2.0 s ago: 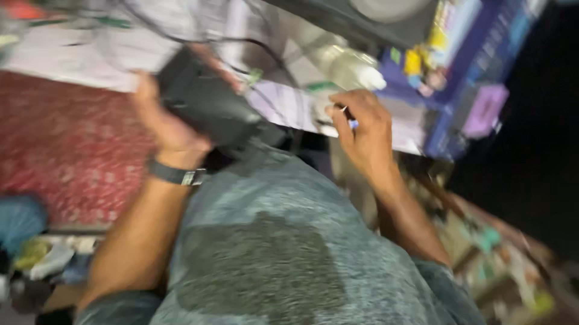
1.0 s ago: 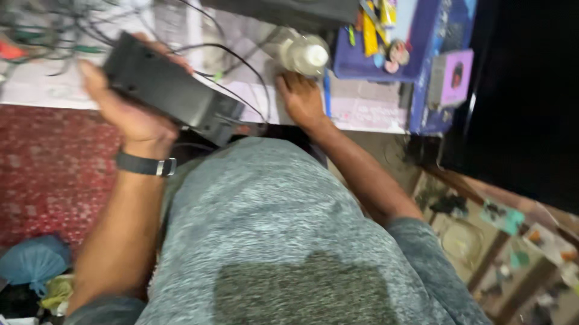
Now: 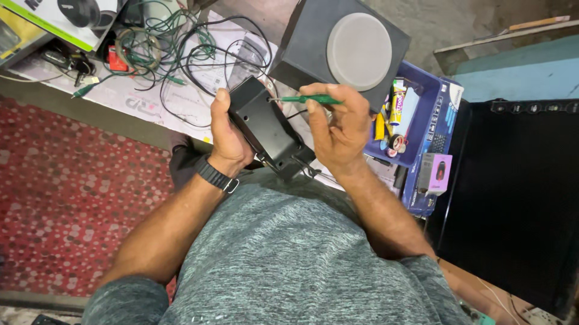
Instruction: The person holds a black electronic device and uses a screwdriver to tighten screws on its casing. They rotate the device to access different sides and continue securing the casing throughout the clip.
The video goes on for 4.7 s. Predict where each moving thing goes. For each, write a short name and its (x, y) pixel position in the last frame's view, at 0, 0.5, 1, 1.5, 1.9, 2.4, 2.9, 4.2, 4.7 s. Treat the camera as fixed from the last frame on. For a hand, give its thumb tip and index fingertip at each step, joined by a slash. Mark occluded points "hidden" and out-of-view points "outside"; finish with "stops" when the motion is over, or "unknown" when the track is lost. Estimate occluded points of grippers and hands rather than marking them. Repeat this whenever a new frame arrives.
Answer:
green screwdriver: (312, 99) (286, 105) (283, 106) (403, 147) (345, 160) (336, 145) (336, 153) (309, 112) (309, 132)
left hand: (219, 90)/(261, 85) (228, 91)/(266, 87) (231, 96)/(266, 88) (222, 98)/(264, 100) (228, 103)/(266, 103) (215, 96)/(255, 93) (214, 95)/(253, 90) (229, 98)/(263, 102) (222, 98)/(263, 104)
right hand: (309, 103)/(331, 86) (290, 111)/(294, 95) (285, 117)/(293, 101) (395, 153)/(405, 135) (342, 156)/(343, 154) (337, 147)/(338, 147) (326, 150)/(329, 151) (282, 113)/(283, 104) (316, 155)/(317, 147)

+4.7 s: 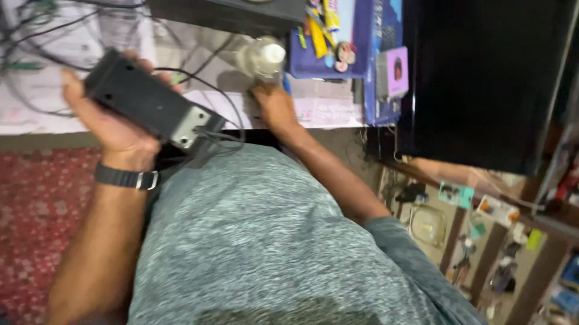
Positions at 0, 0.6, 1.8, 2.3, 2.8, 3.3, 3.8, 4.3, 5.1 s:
small black speaker with cable: (152, 103) (151, 100) (154, 119) (155, 118) (157, 117) (159, 117) (156, 121) (158, 122) (160, 123)
green screwdriver: (223, 74) (241, 86) stops
black-handled screwdriver: (357, 92) hidden (108, 100) (113, 98) (119, 94) (122, 92) (126, 93) (129, 95) (124, 94)
left hand: (53, 76)/(130, 60) (47, 66)/(128, 50) (53, 75)/(108, 44) (54, 73)/(111, 45) (53, 71)/(111, 43) (57, 70)/(115, 44) (61, 74)/(112, 40) (74, 76)/(113, 41) (75, 74)/(116, 42)
right hand: (252, 97)/(249, 87) (324, 87)/(328, 82) (152, 106)/(131, 88) (154, 100)/(138, 86) (153, 96)/(138, 78) (172, 98)/(142, 91) (155, 94)/(146, 78) (163, 97)/(150, 84) (152, 92)/(126, 72)

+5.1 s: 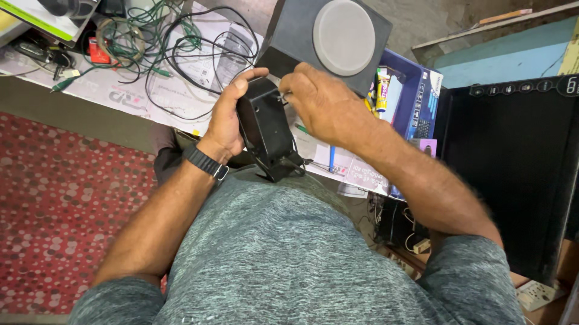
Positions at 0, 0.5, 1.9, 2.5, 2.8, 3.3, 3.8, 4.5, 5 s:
small black speaker with cable: (268, 127) (267, 128) (267, 125) (263, 122) (264, 126) (265, 123) (267, 122) (268, 125) (261, 118)
black-handled screwdriver: (286, 95) (286, 98) (286, 95) (289, 98) (291, 106) (288, 102) (295, 97) (288, 95) (354, 155)
right hand: (288, 102)/(284, 85) (287, 102)/(291, 86) (290, 101)/(286, 89) (292, 105)/(289, 94) (296, 113)/(290, 101) (293, 108)/(296, 99) (295, 103)/(298, 91) (288, 102)/(293, 90) (348, 157)/(349, 148)

